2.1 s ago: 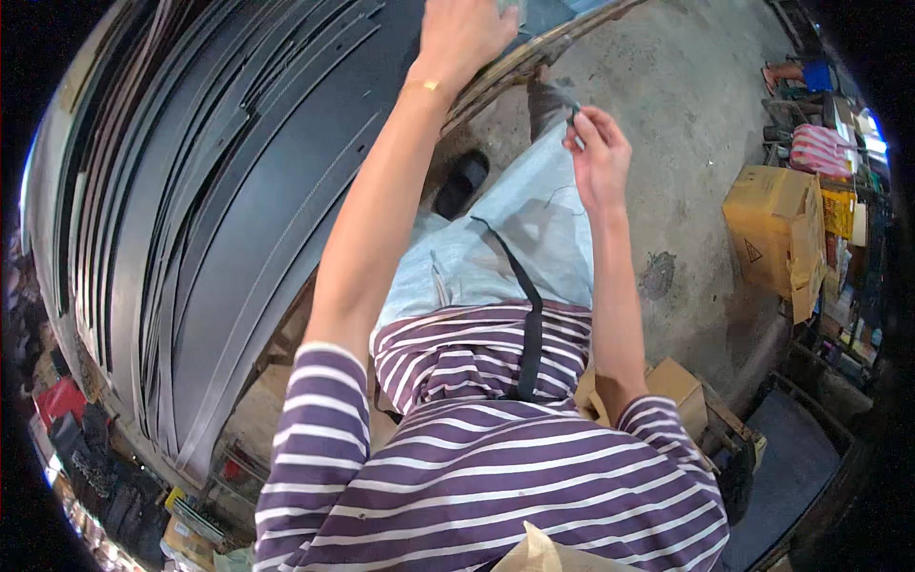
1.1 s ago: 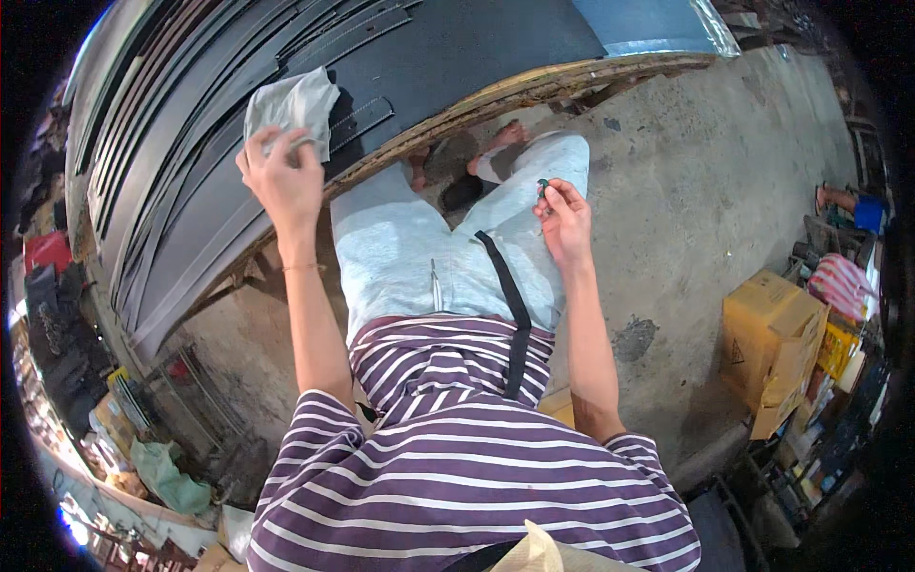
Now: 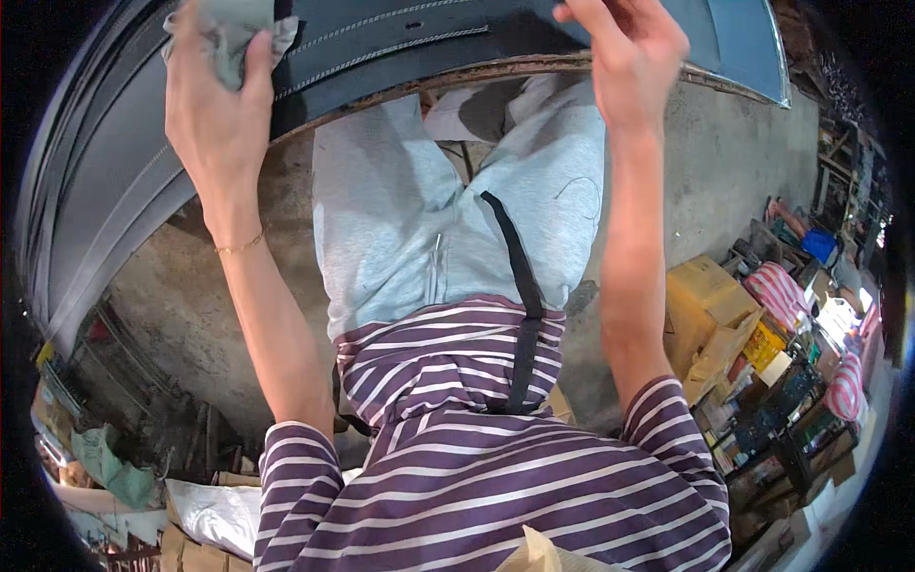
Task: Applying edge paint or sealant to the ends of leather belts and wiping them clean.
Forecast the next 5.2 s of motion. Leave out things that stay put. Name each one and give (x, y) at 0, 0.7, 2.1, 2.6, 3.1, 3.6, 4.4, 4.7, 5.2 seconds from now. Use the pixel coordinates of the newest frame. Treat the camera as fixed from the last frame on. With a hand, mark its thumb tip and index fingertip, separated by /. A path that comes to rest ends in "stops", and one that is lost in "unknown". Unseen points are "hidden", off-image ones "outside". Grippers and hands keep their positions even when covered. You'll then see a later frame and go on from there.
gray cloth rag: (233, 34) (240, 56) (464, 25) (493, 18) (284, 33) (289, 32) (283, 28) stops
small dark green sealant stick: (582, 115) (507, 11) outside outside outside outside (494, 4) stops
left hand: (263, 34)/(226, 14) (270, 45)/(236, 23) (417, 48)/(399, 16) (473, 40)/(471, 28) (409, 33)/outside (434, 48)/(453, 8) (449, 39)/(428, 10) stops
right hand: outside (521, 6)/(527, 3) outside outside outside outside outside stops

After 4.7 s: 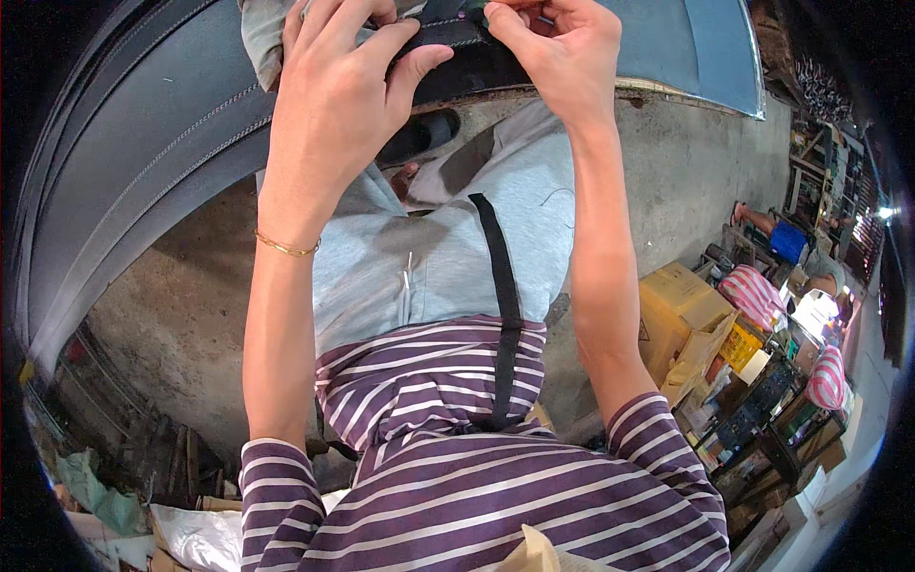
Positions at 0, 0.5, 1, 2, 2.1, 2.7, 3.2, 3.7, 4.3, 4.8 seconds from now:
gray cloth rag: (269, 34) (268, 37) (268, 37) (327, 8) (364, 18) (350, 21) (354, 42) (354, 42) (377, 22) (688, 138)
small dark green sealant stick: (480, 17) (481, 17) (481, 17) outside outside outside outside outside outside (705, 177)
left hand: (437, 52)/(416, 20) (438, 54)/(416, 24) (430, 53)/(409, 25) (366, 47)/(352, 7) (441, 68)/(443, 23) (436, 81)/(432, 43) (309, 336)/(309, 329) (308, 325)/(296, 326) (379, 63)/(360, 38) (649, 143)/(668, 134)
right hand: (489, 8)/(494, 4) (488, 9)/(495, 6) (489, 9)/(495, 5) outside outside outside outside outside (570, 13)/outside (702, 184)/(704, 173)

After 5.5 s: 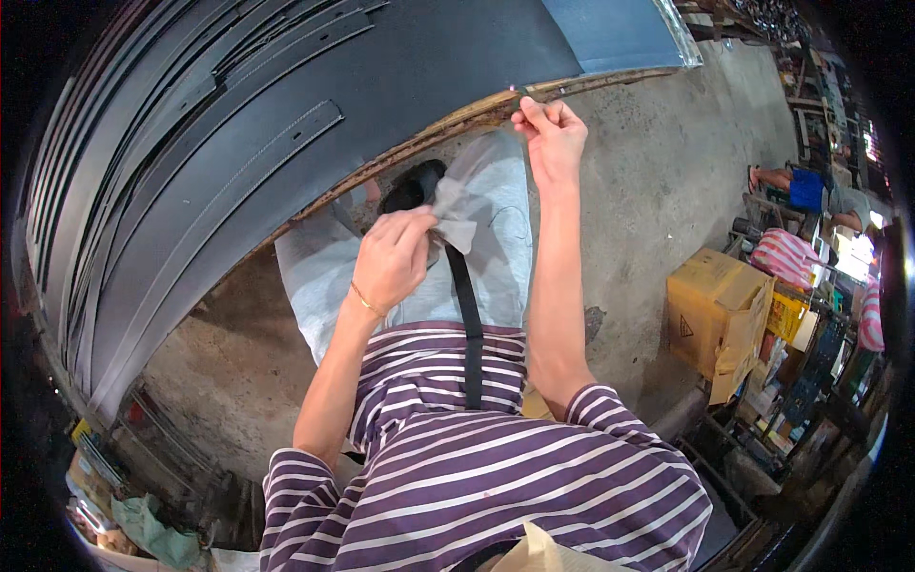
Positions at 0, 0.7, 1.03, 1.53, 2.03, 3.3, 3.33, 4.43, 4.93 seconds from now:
gray cloth rag: (453, 209) (516, 28) (376, 75) stops
small dark green sealant stick: (520, 94) (659, 199) (587, 151) (432, 68) (418, 47) (422, 48) (422, 48) (415, 47) (383, 59)
left hand: (414, 234)/(427, 220) (513, 21)/(511, 10) (348, 126)/(331, 109) (346, 124)/(341, 120) (359, 117)/(350, 107) (340, 119)/(338, 117) (335, 120)/(334, 119) stops
right hand: (532, 103)/(555, 124) (659, 199)/(658, 195) (591, 161)/(594, 149) (452, 76)/(450, 55) (427, 52)/(432, 37) (431, 51)/(436, 37) (432, 50)/(437, 37) (424, 52)/(430, 40) (389, 66)/(394, 61)

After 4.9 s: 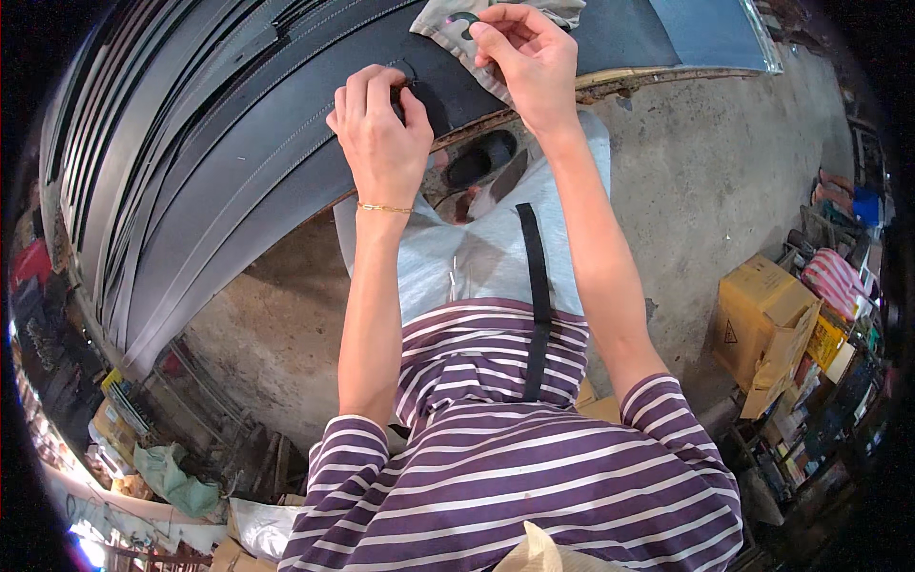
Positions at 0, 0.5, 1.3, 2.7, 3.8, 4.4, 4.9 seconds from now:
small dark green sealant stick: (466, 19) (471, 21) (447, 39) (444, 47) (435, 53) stops
left hand: (408, 87)/(402, 79) (414, 88)/(411, 82) (412, 97)/(408, 89) (417, 99)/(406, 92) (415, 99)/(409, 99) (424, 96)/(407, 89) (417, 100)/(403, 95)
right hand: (473, 27)/(478, 22) (480, 29)/(487, 20) (461, 48)/(461, 32) (456, 54)/(455, 42) (452, 59)/(450, 47) stops

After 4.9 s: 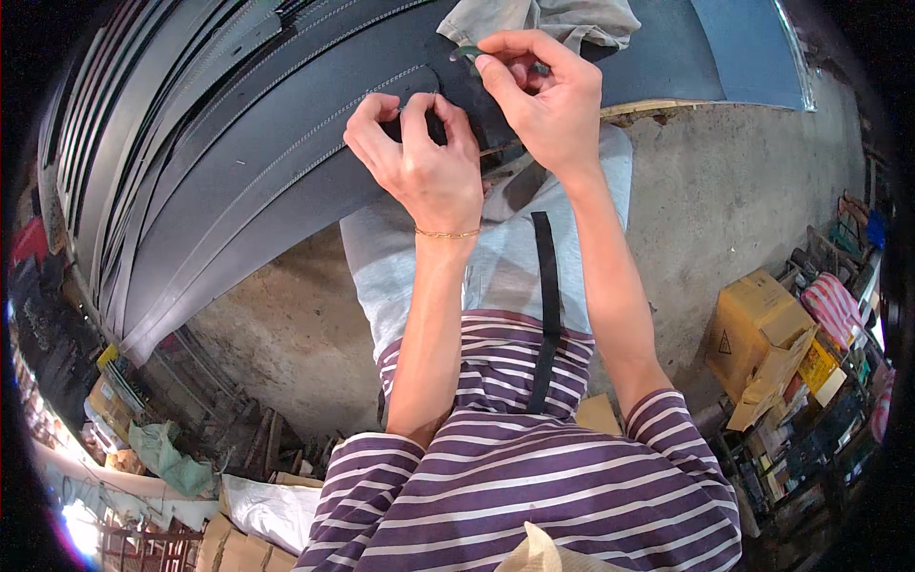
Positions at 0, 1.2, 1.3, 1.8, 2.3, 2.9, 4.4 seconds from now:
gray cloth rag: (543, 17) (543, 17) (543, 17) (543, 17) (562, 14) (428, 59) hidden
small dark green sealant stick: (467, 51) (447, 87) (447, 87) (446, 87) (588, 126) (690, 178) (473, 62)
left hand: (442, 104)/(428, 98) (443, 107)/(434, 106) (443, 107)/(434, 106) (443, 108)/(435, 108) (511, 32)/outside (382, 90)/(364, 87) unknown
right hand: (482, 63)/(482, 50) (462, 89)/(460, 75) (462, 89)/(460, 75) (463, 90)/(460, 75) (655, 54)/(654, 26) (694, 182)/(694, 167) (483, 62)/(481, 50)

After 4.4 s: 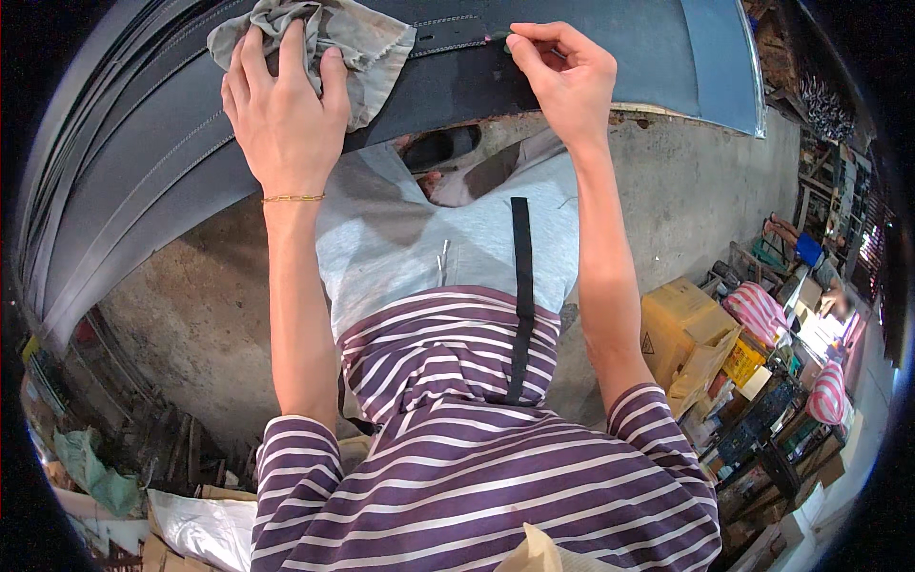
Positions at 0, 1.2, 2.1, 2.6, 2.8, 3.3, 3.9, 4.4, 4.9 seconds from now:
gray cloth rag: hidden hidden (326, 51) (360, 53) (440, 45) (436, 41) stops
small dark green sealant stick: (502, 39) (501, 42) (502, 40) (548, 19) (572, 25) (558, 19) (613, 82) (651, 103) (646, 103)
right hand: (512, 40)/(512, 30) (512, 43)/(510, 32) (511, 40)/(510, 31) (546, 24)/(550, 18) (581, 23)/(587, 14) (565, 20)/(569, 12) (618, 92)/(619, 82) (654, 107)/(661, 132) (644, 110)/(651, 127)

